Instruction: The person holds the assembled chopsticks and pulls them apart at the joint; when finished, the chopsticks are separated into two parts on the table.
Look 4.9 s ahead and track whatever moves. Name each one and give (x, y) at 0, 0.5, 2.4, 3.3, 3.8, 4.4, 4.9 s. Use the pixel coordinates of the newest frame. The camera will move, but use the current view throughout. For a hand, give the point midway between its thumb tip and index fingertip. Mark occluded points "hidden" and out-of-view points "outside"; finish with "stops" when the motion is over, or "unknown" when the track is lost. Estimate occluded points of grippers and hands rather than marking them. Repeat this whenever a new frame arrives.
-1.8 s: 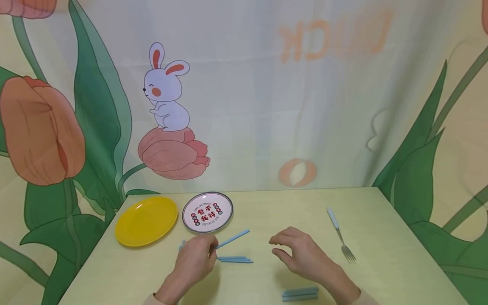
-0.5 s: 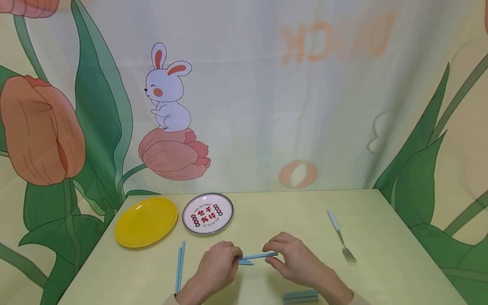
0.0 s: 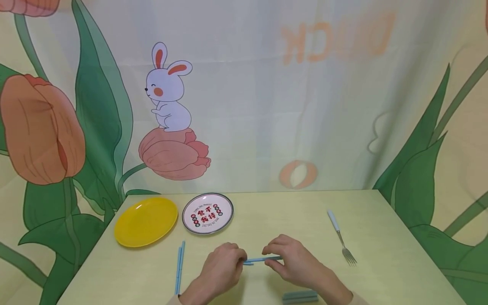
light blue chopstick thin half: (243, 261) (246, 262) (209, 242) (219, 246) (222, 247) (224, 248) (226, 249)
light blue chopstick thick half: (268, 258) (271, 261) (306, 249) (300, 258) (298, 261) (297, 265) (297, 269)
left hand: (243, 253) (248, 253) (215, 237) (227, 240) (229, 240) stops
right hand: (263, 252) (263, 254) (299, 242) (290, 251) (288, 254) (287, 257) (286, 261)

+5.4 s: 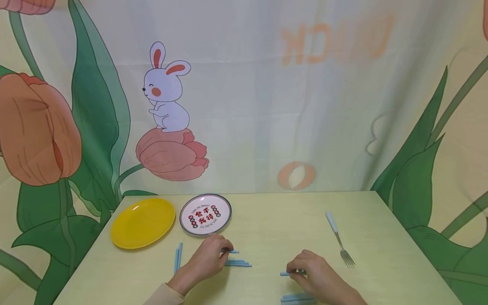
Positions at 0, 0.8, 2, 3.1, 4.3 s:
light blue chopstick thick half: (295, 274) (296, 280) (296, 286) (297, 287) (293, 291)
right hand: (284, 266) (284, 272) (286, 276) (286, 277) (285, 281)

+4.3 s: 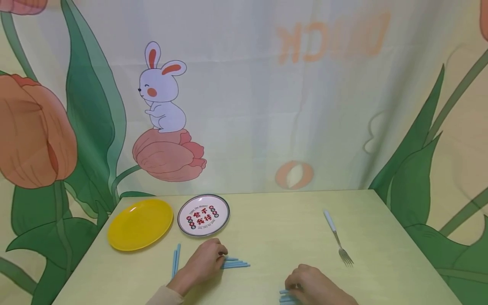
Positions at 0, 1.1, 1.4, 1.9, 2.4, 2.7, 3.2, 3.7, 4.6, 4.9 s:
light blue chopstick thick half: (178, 256) (178, 256) (178, 256) (178, 256) (178, 256) (178, 256) (178, 255) (178, 255) (182, 253) (187, 251)
left hand: (227, 248) (201, 257) (197, 262) (189, 269) (185, 273) (184, 275) (182, 276) (180, 279) (177, 276) (178, 272)

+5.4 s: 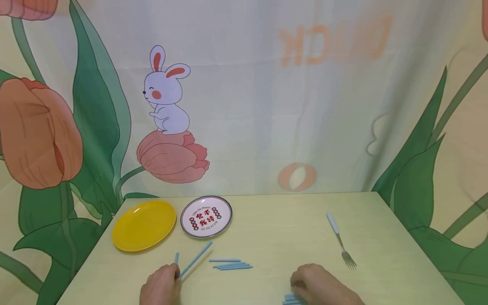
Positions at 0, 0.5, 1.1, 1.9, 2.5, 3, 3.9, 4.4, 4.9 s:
light blue chopstick thin half: (179, 277) (187, 275) (201, 268) (220, 262) (236, 260) (243, 262) (244, 262) (241, 262) (202, 251)
light blue chopstick thick half: (201, 253) (213, 255) (229, 254) (250, 258) (267, 259) (272, 263) (271, 263) (271, 263) (298, 247)
left hand: (186, 271) (193, 269) (204, 262) (220, 255) (235, 253) (242, 253) (248, 253) (241, 253) (204, 244)
right hand: (288, 279) (285, 268) (281, 259) (276, 253) (269, 253) (264, 255) (264, 255) (267, 254) (295, 241)

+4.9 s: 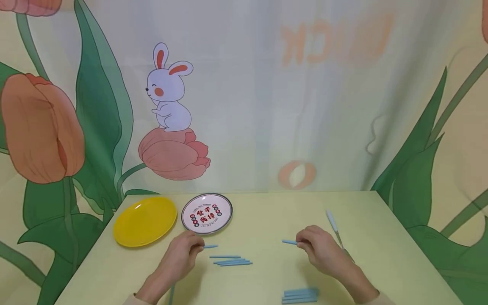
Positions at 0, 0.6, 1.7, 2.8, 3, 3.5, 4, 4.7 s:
light blue chopstick thin half: (203, 247) (209, 249) (219, 250) (220, 248) (221, 248) stops
light blue chopstick thick half: (298, 243) (296, 255) (295, 261) (294, 267) (294, 268) (293, 269) (294, 272) (294, 279)
left hand: (205, 240) (213, 243) (223, 243) (224, 241) stops
right hand: (294, 238) (290, 248) (290, 254) (288, 260) (288, 261) (288, 262) (288, 264) (288, 270)

